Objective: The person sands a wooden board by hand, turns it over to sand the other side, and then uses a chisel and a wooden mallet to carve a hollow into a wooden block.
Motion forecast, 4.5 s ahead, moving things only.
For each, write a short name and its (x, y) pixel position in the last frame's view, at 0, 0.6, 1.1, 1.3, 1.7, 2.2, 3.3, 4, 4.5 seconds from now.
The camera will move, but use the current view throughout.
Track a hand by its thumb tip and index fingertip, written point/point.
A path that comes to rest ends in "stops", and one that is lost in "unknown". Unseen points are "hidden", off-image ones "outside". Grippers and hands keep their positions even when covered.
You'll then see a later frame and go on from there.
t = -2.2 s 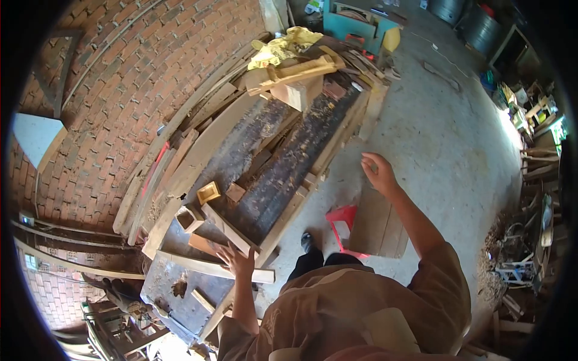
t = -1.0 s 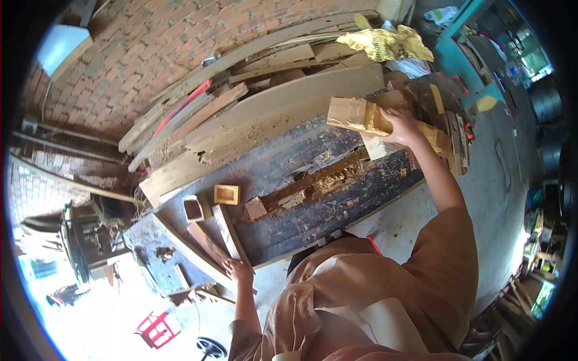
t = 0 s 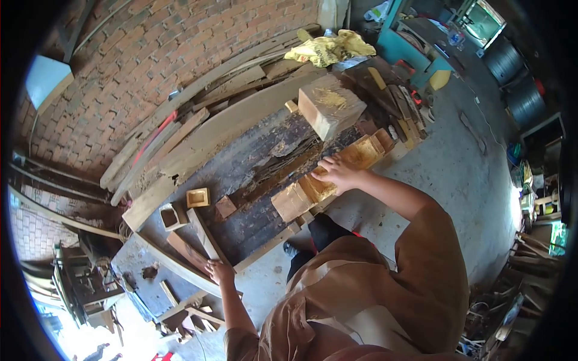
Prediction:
hollowed yellow wooden block: (332, 176) (337, 105) (350, 92) (348, 94) (341, 95) stops
wooden-handled chisel: hidden hidden hidden hidden (364, 114) (414, 74) (392, 35) (380, 36) (379, 36)
left hand: (221, 263)/(206, 259) (240, 246)/(216, 255) (335, 117)/(315, 89) (335, 118)/(319, 92) (334, 117)/(316, 96) (340, 114)/(315, 95) (352, 100)/(329, 92) (352, 100)/(329, 92) unknown
right hand: (337, 195)/(313, 175) (342, 119)/(321, 100) (389, 96)/(388, 98) (370, 110)/(373, 113) (362, 113)/(369, 111) (422, 60)/(422, 60) (394, 24)/(389, 24) (375, 21)/(373, 11) (378, 14)/(381, 12)

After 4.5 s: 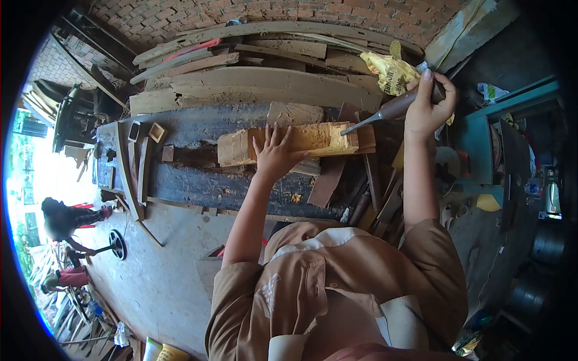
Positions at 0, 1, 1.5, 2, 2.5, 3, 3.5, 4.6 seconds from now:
wooden-handled chisel: (392, 109) (369, 112) (366, 124) (371, 103) (377, 107) (381, 110) (389, 115) (378, 106)
wooden club mallet: (372, 179) (372, 179) (372, 179) (372, 179) (373, 157) (391, 147) (450, 168) (516, 194)
right hand: (423, 74)/(433, 75) (363, 80)/(373, 52) (370, 91)/(373, 89) (364, 113)/(393, 56) (365, 180)/(380, 179) (385, 169)/(394, 171) (438, 218)/(452, 193) (455, 215)/(462, 194)

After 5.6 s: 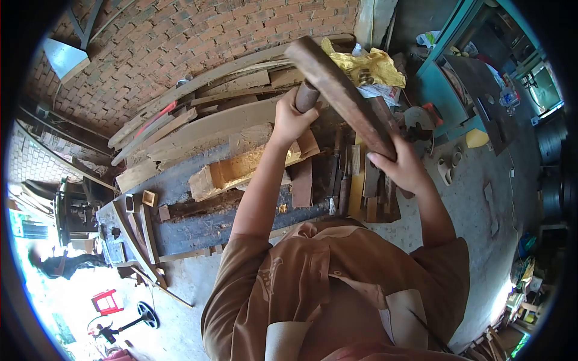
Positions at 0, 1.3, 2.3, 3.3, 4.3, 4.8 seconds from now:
wooden-handled chisel: (304, 99) (312, 104) (310, 117) (309, 110) (296, 105) (275, 102)
wooden club mallet: (349, 104) (368, 123) (343, 170) stops
left hand: (320, 108)/(311, 98) (321, 115)/(314, 104) (304, 138)/(290, 114) (262, 176)/(240, 153) unknown
right hand: (375, 154)/(381, 131) (372, 161)/(382, 149) (315, 94)/(313, 75) (332, 64)/(331, 79) (312, 57)/(313, 71) (266, 67)/(274, 71)

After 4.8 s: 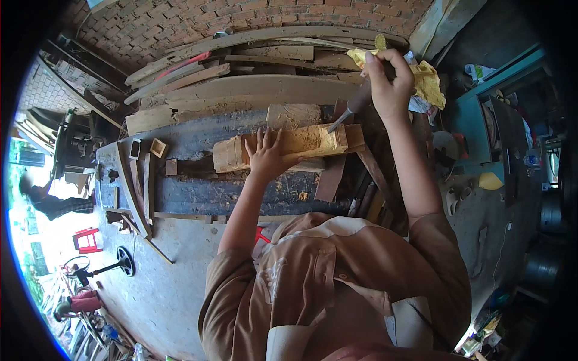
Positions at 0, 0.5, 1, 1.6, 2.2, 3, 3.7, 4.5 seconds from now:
wooden-handled chisel: (360, 97) (344, 81) (372, 83) (382, 85) (387, 108) (361, 85) (359, 79) (371, 93)
wooden club mallet: (376, 178) (376, 178) (374, 167) (408, 137) (486, 149) (453, 145) (461, 135) (425, 117)
left hand: (300, 160)/(281, 130) (376, 96)/(367, 73) (392, 91)/(379, 84) (400, 94)/(388, 86) (391, 121)/(388, 102) (381, 91)/(373, 85) (378, 85)/(370, 81) (388, 99)/(381, 91)
right hand: (366, 55)/(371, 63) (337, 64)/(345, 40) (370, 169)/(384, 165) (405, 162)/(415, 147) (471, 165)/(467, 141) (439, 166)/(442, 142) (444, 158)/(448, 132) (426, 156)/(431, 127)

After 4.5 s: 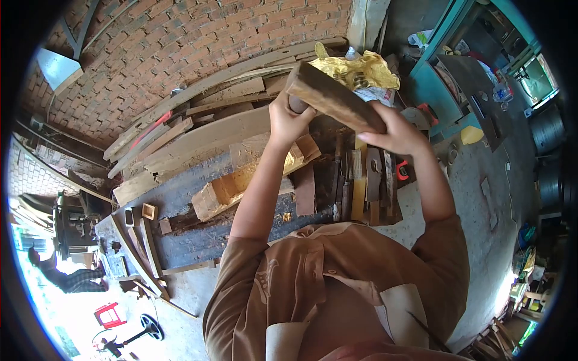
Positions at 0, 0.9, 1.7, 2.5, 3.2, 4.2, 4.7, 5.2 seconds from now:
wooden-handled chisel: (296, 105) (302, 104) (301, 102) (294, 104) (301, 107) (297, 109) (299, 116) (314, 115)
wooden club mallet: (345, 105) (370, 89) (368, 97) (361, 95) (402, 93) (361, 139) (345, 171) (340, 174)
left hand: (312, 103)/(304, 100) (313, 108)/(304, 99) (315, 105)/(305, 98) (310, 107)/(301, 102) (316, 109)/(307, 106) (313, 110)/(303, 107) (314, 117)/(306, 111) (322, 126)/(310, 108)
right hand: (361, 139)/(361, 110) (381, 128)/(382, 103) (377, 133)/(385, 113) (372, 129)/(371, 106) (382, 113)/(373, 99) (362, 155)/(372, 149) (344, 180)/(354, 172) (313, 118)/(317, 89)

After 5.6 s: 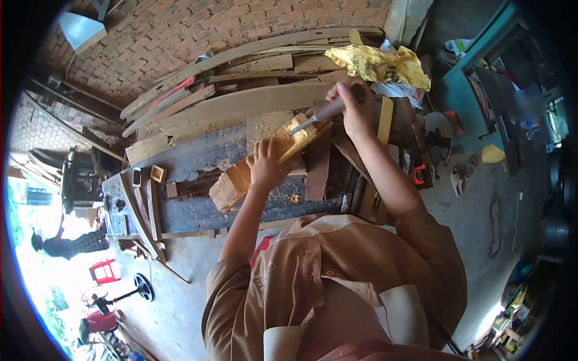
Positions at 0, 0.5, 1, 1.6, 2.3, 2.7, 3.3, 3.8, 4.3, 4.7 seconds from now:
hollowed yellow wooden block: (269, 162) (271, 150) (267, 144) (266, 145) (266, 145) (270, 148) stops
wooden-handled chisel: (327, 111) (342, 108) (332, 106) (330, 107) (324, 108) (336, 97) (337, 99) (321, 85) (336, 92) (352, 98)
wooden club mallet: (355, 160) (355, 160) (355, 160) (355, 160) (355, 160) (355, 160) (359, 164) (391, 109) (449, 104) (444, 114)
left hand: (295, 165)/(272, 138) (289, 161)/(277, 130) (291, 151)/(273, 124) (291, 152)/(275, 126) (292, 150)/(276, 123) (348, 114)/(347, 89) (350, 111)/(345, 94) (338, 95)/(331, 88) (346, 104)/(341, 91) (358, 113)/(353, 96)
right hand: (338, 86)/(342, 85) (368, 77)/(369, 81) (349, 75)/(355, 76) (346, 73)/(351, 73) (331, 75)/(340, 79) (311, 95)/(328, 77) (354, 171)/(365, 161) (388, 130)/(400, 120) (441, 138)/(445, 113) (435, 150)/(449, 121)

